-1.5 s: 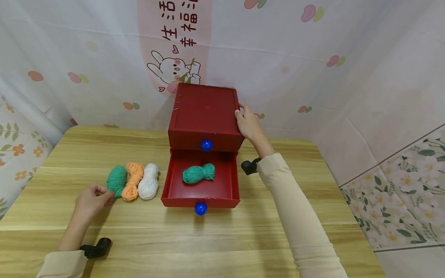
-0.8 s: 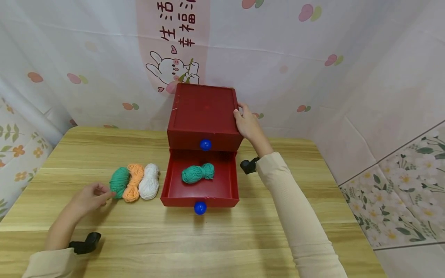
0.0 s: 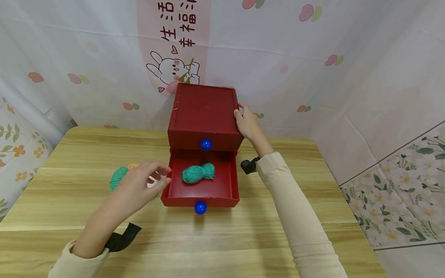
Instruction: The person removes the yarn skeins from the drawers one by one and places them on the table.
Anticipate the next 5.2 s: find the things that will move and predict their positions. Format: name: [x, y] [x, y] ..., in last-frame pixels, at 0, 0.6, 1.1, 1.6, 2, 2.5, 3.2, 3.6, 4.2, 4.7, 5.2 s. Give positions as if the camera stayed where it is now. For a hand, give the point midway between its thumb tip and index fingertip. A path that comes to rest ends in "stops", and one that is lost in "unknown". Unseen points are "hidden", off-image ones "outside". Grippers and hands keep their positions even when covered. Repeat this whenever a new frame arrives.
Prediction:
teal yarn skein: [198, 173] [200, 173] [202, 178] [202, 173] [189, 169] [133, 166] [97, 178] [103, 184] stops
left hand: [172, 178] [201, 175] [203, 182] [203, 177] [189, 171] [130, 168] [94, 182] [100, 186] [99, 180] [136, 189] [196, 218]

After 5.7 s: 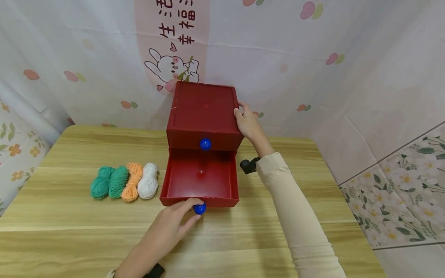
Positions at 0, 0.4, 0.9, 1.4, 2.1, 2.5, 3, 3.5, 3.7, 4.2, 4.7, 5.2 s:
red drawer with blue knob: [200, 182] [201, 182] [201, 177] [202, 173] [202, 166] [203, 161] [204, 157] stops
left hand: [204, 213] [204, 212] [206, 204] [207, 196] [206, 181] [207, 169] [207, 161] [206, 160] [207, 161] [196, 169] [204, 173] [205, 173]

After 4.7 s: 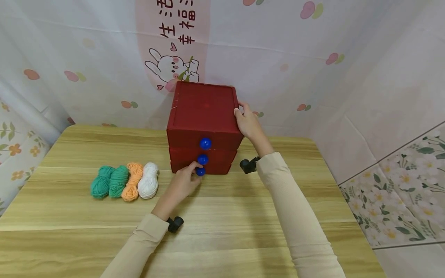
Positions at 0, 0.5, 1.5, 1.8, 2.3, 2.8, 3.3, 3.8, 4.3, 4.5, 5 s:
red drawer with blue knob: [202, 168] [201, 169] [200, 178] [200, 180] [200, 185] [201, 189] stops
left hand: [204, 173] [205, 173] [205, 193] [204, 198] [203, 209] [204, 216] [196, 189] [197, 184] [198, 184] [199, 183] [188, 177]

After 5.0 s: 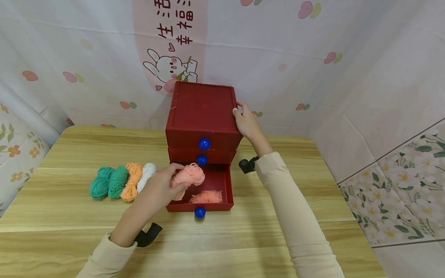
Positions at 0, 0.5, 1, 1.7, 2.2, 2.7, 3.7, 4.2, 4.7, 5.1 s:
light pink yarn skein: [186, 178] [118, 171] [73, 175] [83, 181] stops
left hand: [187, 177] [119, 167] [68, 172] [77, 179] [80, 177] [76, 174] [188, 190] [209, 196] stops

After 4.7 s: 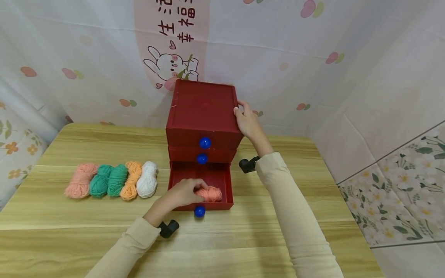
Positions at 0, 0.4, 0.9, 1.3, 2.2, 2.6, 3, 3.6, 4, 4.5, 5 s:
coral yarn skein: [208, 194] [207, 191] [206, 188] [198, 183] [117, 172] [75, 166] [53, 170] [62, 179] stops
left hand: [209, 196] [208, 193] [205, 189] [198, 183] [114, 172] [71, 166] [46, 172] [54, 178] [61, 174] [149, 197] [196, 222]

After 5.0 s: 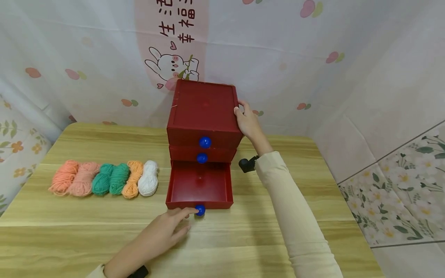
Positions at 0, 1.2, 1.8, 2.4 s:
red drawer with blue knob: [200, 187] [200, 184] [200, 182] [200, 176]
left hand: [196, 220] [203, 206] [205, 202] [204, 190]

